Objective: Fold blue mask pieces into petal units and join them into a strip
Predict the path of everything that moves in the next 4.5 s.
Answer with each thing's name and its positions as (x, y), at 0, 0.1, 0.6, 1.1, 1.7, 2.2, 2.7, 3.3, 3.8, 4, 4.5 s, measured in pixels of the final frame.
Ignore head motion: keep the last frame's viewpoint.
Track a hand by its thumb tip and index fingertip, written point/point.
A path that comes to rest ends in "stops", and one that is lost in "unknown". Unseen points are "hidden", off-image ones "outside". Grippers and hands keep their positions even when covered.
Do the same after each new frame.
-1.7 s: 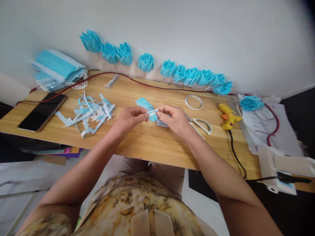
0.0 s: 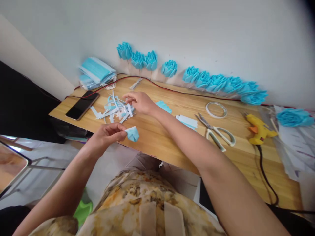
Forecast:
folded blue mask petal: (132, 134) (133, 123) (160, 106) (186, 115) (180, 121) (180, 122) (177, 123) (176, 125) (176, 125) (177, 125) (187, 110)
strip of joined blue petals: (164, 107) (164, 107) (164, 107) (164, 107) (164, 107) (164, 107) (169, 118) (168, 121) (168, 121) (170, 121) (184, 101)
left hand: (128, 133)/(126, 135) (129, 124)/(127, 126) (155, 110)/(154, 113) unknown
right hand: (133, 102)/(122, 100) (133, 98)/(125, 100) (166, 104)/(164, 106) (191, 112)/(186, 113) (185, 118)/(182, 119) (184, 119)/(181, 121) (181, 123)/(184, 120) (180, 124)/(183, 122) (179, 122)/(184, 120) (179, 122)/(184, 118) (189, 110)/(196, 105)

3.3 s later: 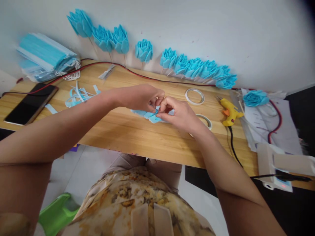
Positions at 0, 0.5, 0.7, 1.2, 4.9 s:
folded blue mask petal: (155, 117) (155, 117) (156, 117) (165, 99) hidden
strip of joined blue petals: (144, 113) (146, 114) (147, 113) (162, 87) (133, 83)
left hand: (155, 112)/(157, 107) (158, 112)/(171, 95) (162, 107)/(173, 89) (160, 101)/(160, 106) (36, 123)/(11, 104)
right hand: (158, 115)/(162, 113) (157, 114)/(163, 110) (157, 113)/(162, 108) (166, 98)/(174, 92) unknown

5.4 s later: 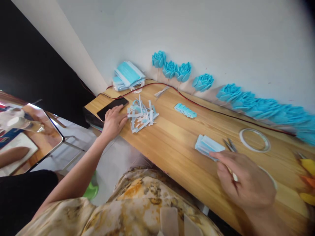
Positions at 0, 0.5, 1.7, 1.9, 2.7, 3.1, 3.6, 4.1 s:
left hand: (123, 115)/(124, 112) (118, 111)/(113, 97) (110, 116)/(109, 112) (124, 105)/(123, 102) (172, 147)/(176, 144) (97, 105)/(100, 101) (100, 112)/(103, 109) (100, 111)/(103, 107)
right hand: (218, 161)/(207, 149) (216, 157)/(209, 150) (211, 158)/(202, 151) (210, 158)/(202, 151) (209, 160)/(201, 153) (208, 161)/(200, 153) stops

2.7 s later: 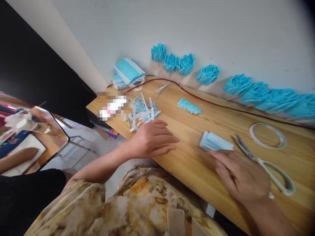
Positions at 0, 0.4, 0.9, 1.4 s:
left hand: (174, 146)/(178, 143) (96, 105)/(100, 101) (100, 112)/(104, 108) (100, 111)/(104, 107)

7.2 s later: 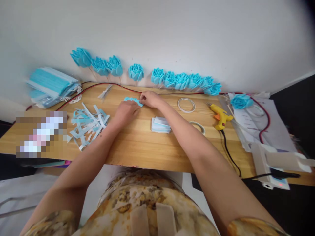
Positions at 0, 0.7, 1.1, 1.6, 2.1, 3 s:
strip of joined blue petals: (133, 102) (132, 95) (133, 94) (129, 92) (132, 94) (139, 99)
left hand: (139, 109)/(140, 111) (138, 101)/(135, 106) (139, 100)/(136, 106) (136, 97)/(132, 103) (139, 99)/(137, 105) (131, 95)/(131, 95)
right hand: (141, 101)/(141, 102) (140, 96)/(142, 96) (142, 94)/(140, 89) (143, 95)/(140, 86) (141, 102)/(138, 88) (145, 95)/(141, 90)

